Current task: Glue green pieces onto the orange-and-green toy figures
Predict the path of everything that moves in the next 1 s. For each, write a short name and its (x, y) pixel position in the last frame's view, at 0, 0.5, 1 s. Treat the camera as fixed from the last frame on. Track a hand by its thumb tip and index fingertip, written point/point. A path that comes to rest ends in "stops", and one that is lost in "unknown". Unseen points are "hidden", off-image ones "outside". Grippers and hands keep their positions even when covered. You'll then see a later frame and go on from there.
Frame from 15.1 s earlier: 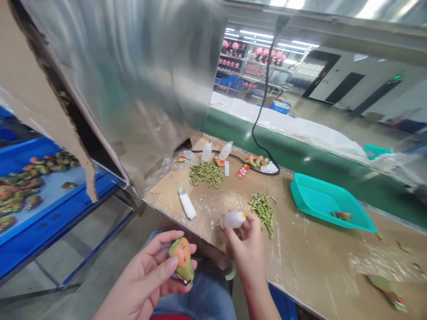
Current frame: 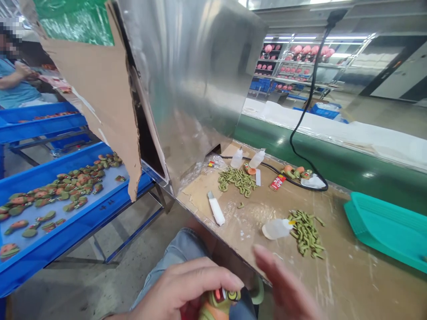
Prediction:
orange-and-green toy figure: (219, 304) (222, 310) (370, 305)
left hand: outside/(241, 289) outside/(240, 285) (211, 227)/(214, 228)

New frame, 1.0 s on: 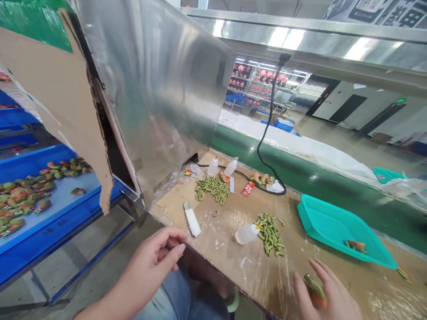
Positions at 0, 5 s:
orange-and-green toy figure: (315, 291) (332, 295)

